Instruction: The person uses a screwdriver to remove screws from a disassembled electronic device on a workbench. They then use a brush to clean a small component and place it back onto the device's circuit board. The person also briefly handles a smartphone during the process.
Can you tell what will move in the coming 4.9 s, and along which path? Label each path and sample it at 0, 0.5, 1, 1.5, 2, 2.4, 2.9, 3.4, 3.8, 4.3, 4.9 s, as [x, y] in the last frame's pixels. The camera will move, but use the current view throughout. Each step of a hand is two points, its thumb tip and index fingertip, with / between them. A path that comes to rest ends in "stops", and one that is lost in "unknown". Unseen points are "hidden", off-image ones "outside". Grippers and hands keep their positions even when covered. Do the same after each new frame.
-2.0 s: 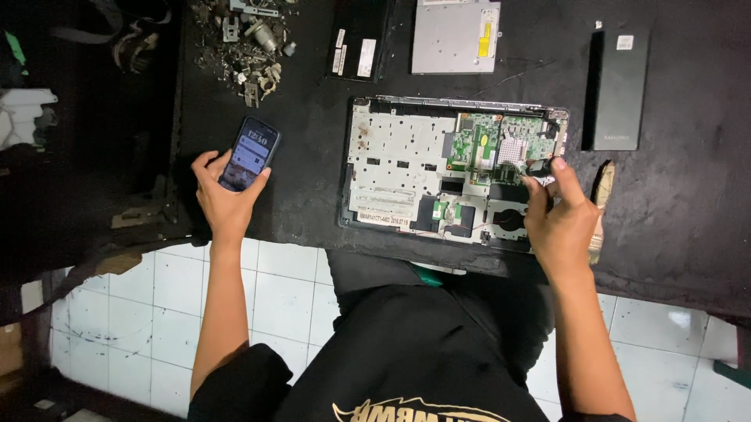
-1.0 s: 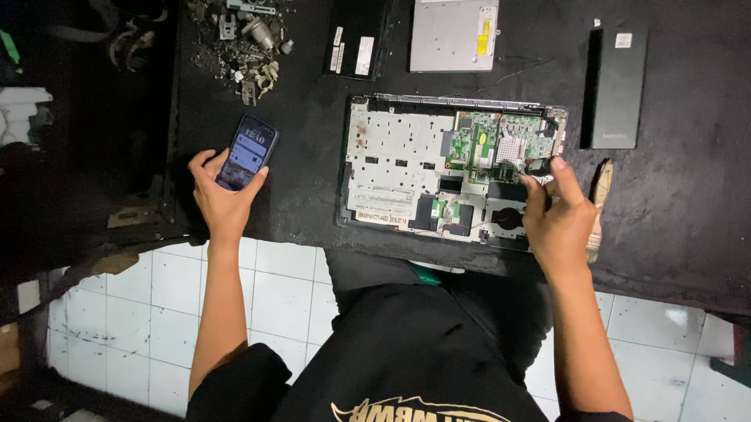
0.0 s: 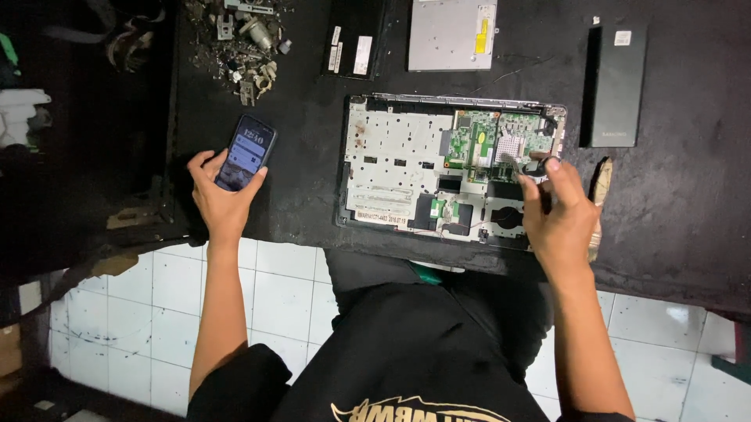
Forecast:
black and white screwdriver: [535, 169] [537, 168] [542, 168] [542, 169] [547, 167] [546, 169] [544, 168] [545, 166] [543, 167] [598, 272] [594, 272]
left hand: [265, 171]/[213, 155] [265, 171]/[214, 154] [265, 169]/[214, 153] [264, 164]/[218, 140] [502, 186]/[517, 144] [505, 188]/[513, 144] [480, 127]/[487, 111] [458, 57]/[450, 54] [462, 53]/[451, 51] [499, 203]/[513, 205] [504, 213]/[515, 221]
right hand: [528, 177]/[551, 152] [533, 176]/[553, 156] [533, 182]/[555, 160] [531, 184]/[558, 164] [534, 185]/[572, 163] [535, 184]/[572, 162] [533, 184]/[568, 164] [534, 182]/[570, 163] [528, 183]/[566, 161] [552, 247]/[693, 320] [539, 240]/[681, 320]

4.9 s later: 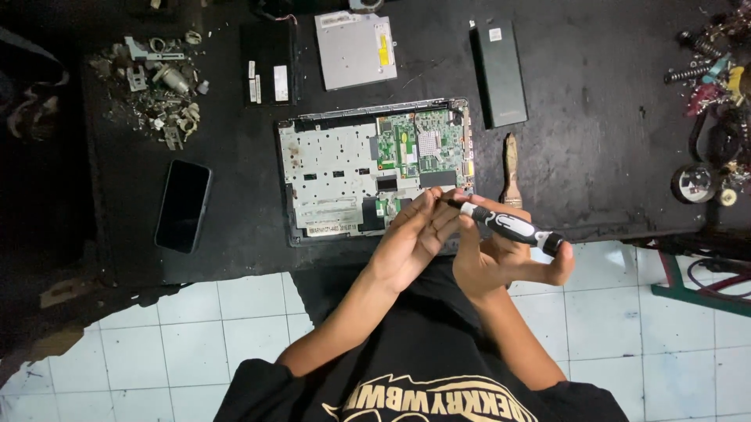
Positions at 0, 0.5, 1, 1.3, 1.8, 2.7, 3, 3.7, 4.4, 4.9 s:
black and white screwdriver: [503, 223] [495, 222] [488, 213] [493, 199] [450, 101] [435, 113] [430, 119] [424, 109] [430, 103] [426, 112]
left hand: [430, 195]/[441, 199] [432, 198]/[442, 198] [431, 194]/[445, 193] [415, 180]/[436, 177] [442, 197]/[426, 145] [434, 187]/[429, 149] stops
right hand: [458, 208]/[570, 242] [455, 211]/[561, 242] [455, 202]/[551, 230] [456, 186]/[551, 197] [431, 114]/[469, 90] [428, 127]/[452, 96] [423, 129]/[438, 103] [424, 120]/[435, 92] [422, 119]/[443, 81] [417, 121]/[439, 86]

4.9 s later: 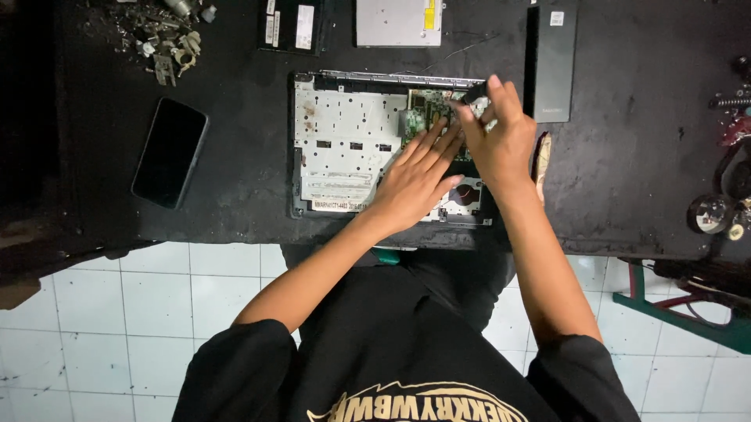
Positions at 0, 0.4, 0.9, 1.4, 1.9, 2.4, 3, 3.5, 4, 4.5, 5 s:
black and white screwdriver: [473, 95] [474, 86] [477, 94] [478, 96] [477, 93] [574, 119] [618, 220] [611, 197] [603, 196] [573, 176] [560, 167]
left hand: [463, 179]/[462, 133] [463, 180]/[461, 133] [464, 180]/[461, 131] [464, 180]/[463, 131] [464, 180]/[463, 131] [468, 182]/[468, 133] [456, 177]/[472, 125] [457, 173]/[472, 123] [440, 167]/[453, 136] [393, 224]/[395, 209] [414, 224]/[410, 215]
right hand: [457, 102]/[501, 68] [460, 105]/[494, 68] [463, 106]/[499, 75] [477, 105]/[497, 84] [472, 104]/[497, 76] [541, 116]/[626, 116] [611, 217]/[666, 214] [602, 197]/[649, 183] [594, 196]/[640, 172] [572, 178]/[589, 163] [532, 181]/[533, 170]

